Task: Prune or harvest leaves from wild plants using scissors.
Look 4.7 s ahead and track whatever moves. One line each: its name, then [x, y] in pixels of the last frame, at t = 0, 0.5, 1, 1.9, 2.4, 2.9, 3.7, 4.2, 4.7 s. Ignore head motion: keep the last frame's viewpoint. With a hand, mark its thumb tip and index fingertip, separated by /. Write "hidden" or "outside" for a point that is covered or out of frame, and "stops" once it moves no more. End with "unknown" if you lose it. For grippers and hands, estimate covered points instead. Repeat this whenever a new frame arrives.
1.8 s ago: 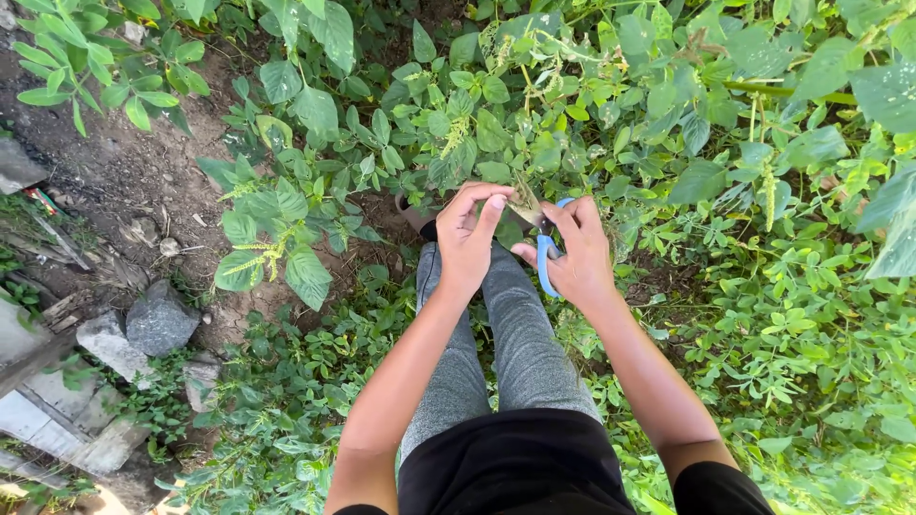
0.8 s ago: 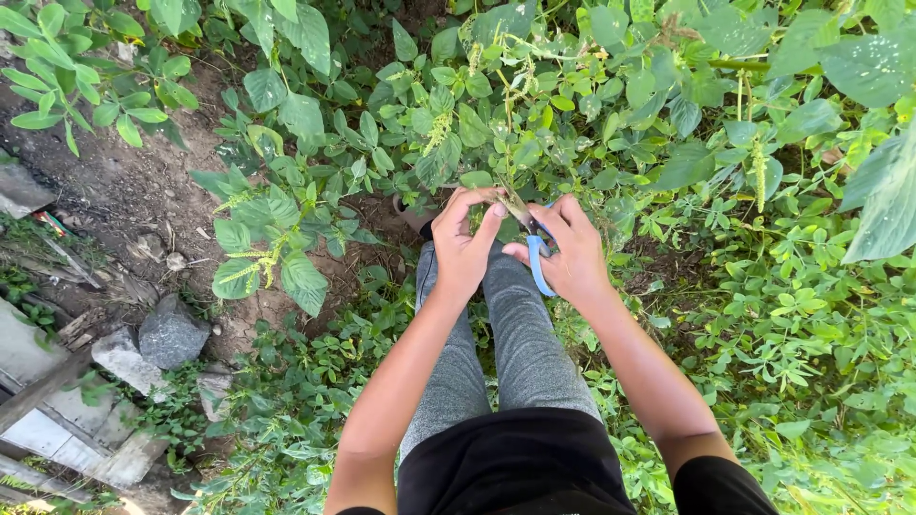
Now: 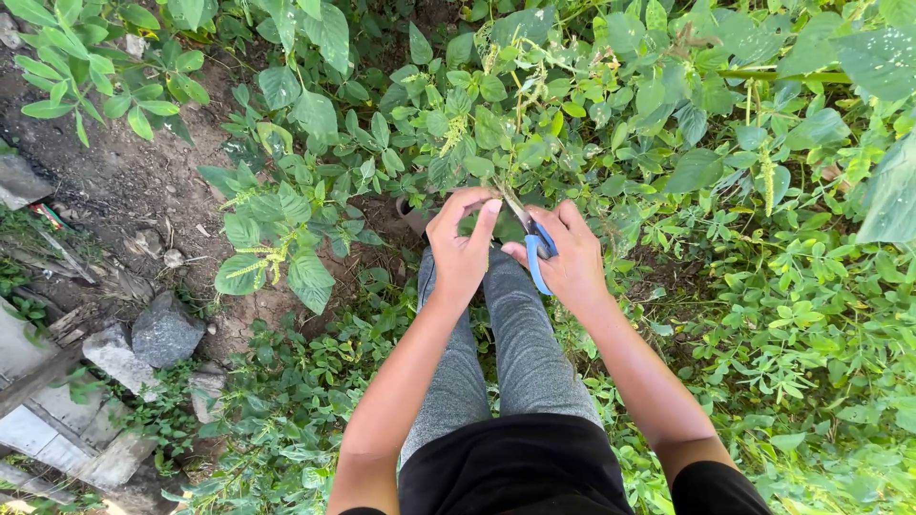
left hand: [493, 205]/[489, 195] [492, 209]/[492, 197] [503, 213]/[496, 204] [503, 211]/[496, 205] [510, 219]/[504, 208] [514, 224]/[508, 212] [504, 220]/[501, 212] stops

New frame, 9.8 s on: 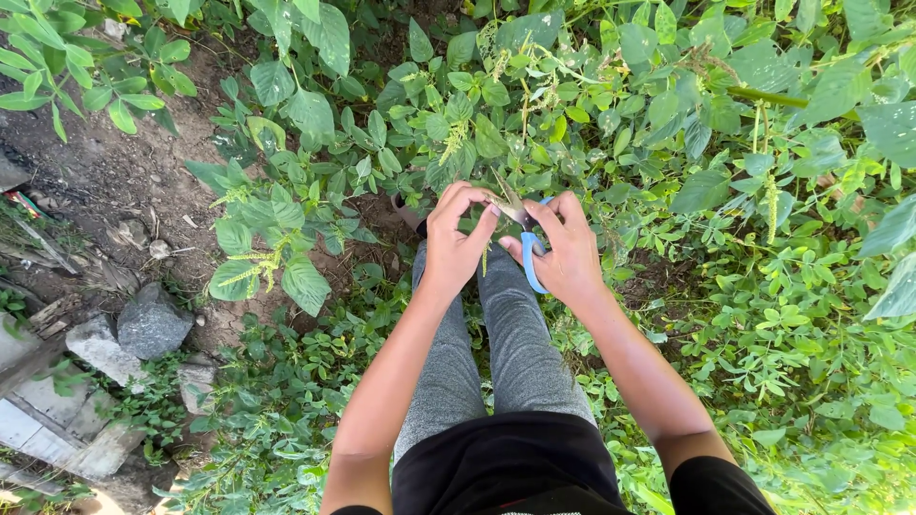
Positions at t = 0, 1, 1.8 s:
blue-handled scissors: [525, 226] [526, 231] [544, 254]
right hand: [504, 245]/[526, 204] [506, 246]/[525, 210] [524, 267]/[545, 233]

